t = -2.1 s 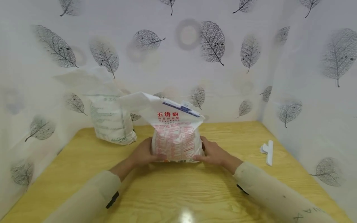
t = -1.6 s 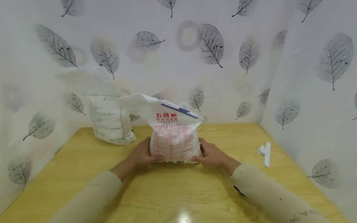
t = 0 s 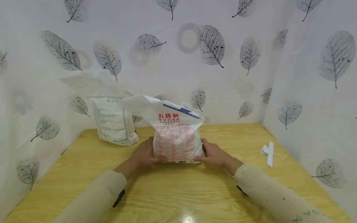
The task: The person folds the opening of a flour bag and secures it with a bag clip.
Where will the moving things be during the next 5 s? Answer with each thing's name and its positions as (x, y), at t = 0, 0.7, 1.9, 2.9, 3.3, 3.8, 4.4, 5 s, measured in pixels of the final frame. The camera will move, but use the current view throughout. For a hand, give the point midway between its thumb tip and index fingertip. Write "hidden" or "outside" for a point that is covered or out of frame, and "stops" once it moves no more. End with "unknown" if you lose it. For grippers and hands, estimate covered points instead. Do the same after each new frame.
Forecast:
white flour bag with red print and attached clip: (177, 133) (176, 131) (178, 126) (178, 122) (178, 120) (178, 117) stops
left hand: (162, 149) (163, 148) (165, 143) (167, 137) (166, 135) (166, 132) (166, 131) (156, 136)
right hand: (194, 149) (194, 147) (196, 142) (197, 137) (197, 135) (196, 132) (196, 131) (194, 143)

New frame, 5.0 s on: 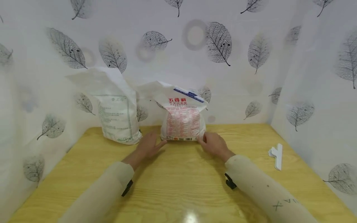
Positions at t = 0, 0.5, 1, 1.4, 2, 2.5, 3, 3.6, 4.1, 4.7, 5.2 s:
white flour bag with green print: (115, 109) (115, 109) (115, 109) (115, 109) (115, 109) (115, 109) (114, 109) (115, 108) (118, 110) (126, 118) (131, 120)
left hand: (161, 135) (140, 140) (118, 143) (110, 139) (104, 134) (102, 134) (102, 125) (100, 121) (105, 117) (107, 134) (117, 134)
right hand: (201, 142) (182, 148) (169, 148) (160, 149) (154, 150) (150, 148) (142, 140) (137, 139) (137, 142) (146, 145) (151, 143)

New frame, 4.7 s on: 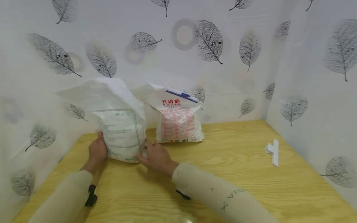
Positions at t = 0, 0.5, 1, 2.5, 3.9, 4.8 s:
white flour bag with green print: (118, 123) (123, 124) (129, 126) (140, 128) (155, 127) (163, 126)
left hand: (100, 139) (110, 139) (122, 151) (130, 152) (146, 153) (155, 152)
right hand: (140, 149) (145, 146) (152, 150) (164, 149) (177, 147) (184, 150)

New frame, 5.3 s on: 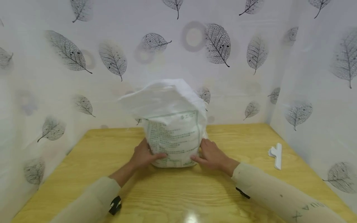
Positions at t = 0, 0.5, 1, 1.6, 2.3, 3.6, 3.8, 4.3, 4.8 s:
left hand: (164, 148) (166, 150) (167, 149) (168, 149) (167, 148) (148, 118) (146, 103) (154, 89) (177, 81)
right hand: (192, 151) (195, 152) (197, 153) (197, 153) (197, 153) (205, 125) (206, 118) (205, 110) (206, 107)

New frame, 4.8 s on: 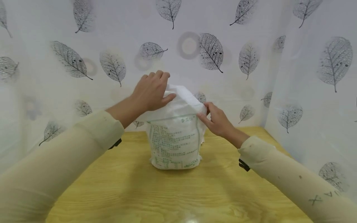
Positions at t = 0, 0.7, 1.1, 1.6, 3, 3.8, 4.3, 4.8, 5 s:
left hand: (171, 86) (180, 93) (179, 96) (167, 101) (172, 105) (170, 100) (174, 102) stops
right hand: (200, 110) (196, 109) (197, 111) (199, 119) (187, 115) (195, 125) (199, 127) (204, 129) (207, 131)

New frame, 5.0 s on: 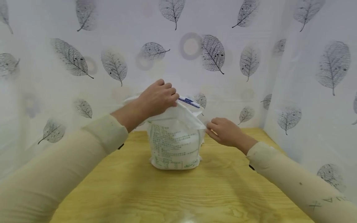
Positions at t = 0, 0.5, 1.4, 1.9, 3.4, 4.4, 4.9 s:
white and blue bag clip: (272, 151) (272, 151) (272, 151) (253, 148) (210, 120) (191, 116) (182, 112)
right hand: (209, 132) (242, 142) (267, 160) (259, 154) (221, 122) (201, 117) (191, 111)

